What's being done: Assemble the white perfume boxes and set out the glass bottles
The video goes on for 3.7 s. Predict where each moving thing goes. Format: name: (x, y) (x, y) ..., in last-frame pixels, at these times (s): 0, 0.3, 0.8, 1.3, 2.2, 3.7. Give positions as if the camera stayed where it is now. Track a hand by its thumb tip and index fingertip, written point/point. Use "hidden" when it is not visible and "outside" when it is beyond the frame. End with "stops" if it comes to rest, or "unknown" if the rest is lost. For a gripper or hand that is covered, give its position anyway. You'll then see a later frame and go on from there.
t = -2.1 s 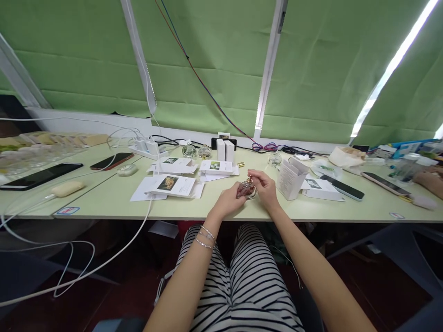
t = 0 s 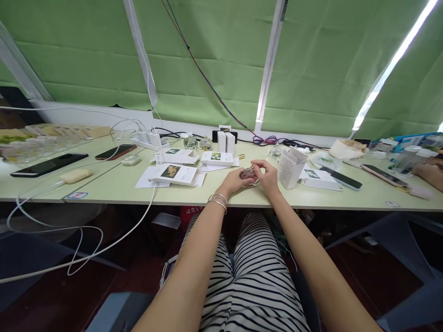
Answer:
right hand: (255, 165)/(251, 163) (255, 165)/(251, 163) (255, 164)/(252, 163) (255, 164)/(251, 163) (255, 164)/(252, 164) (263, 162)/(258, 156)

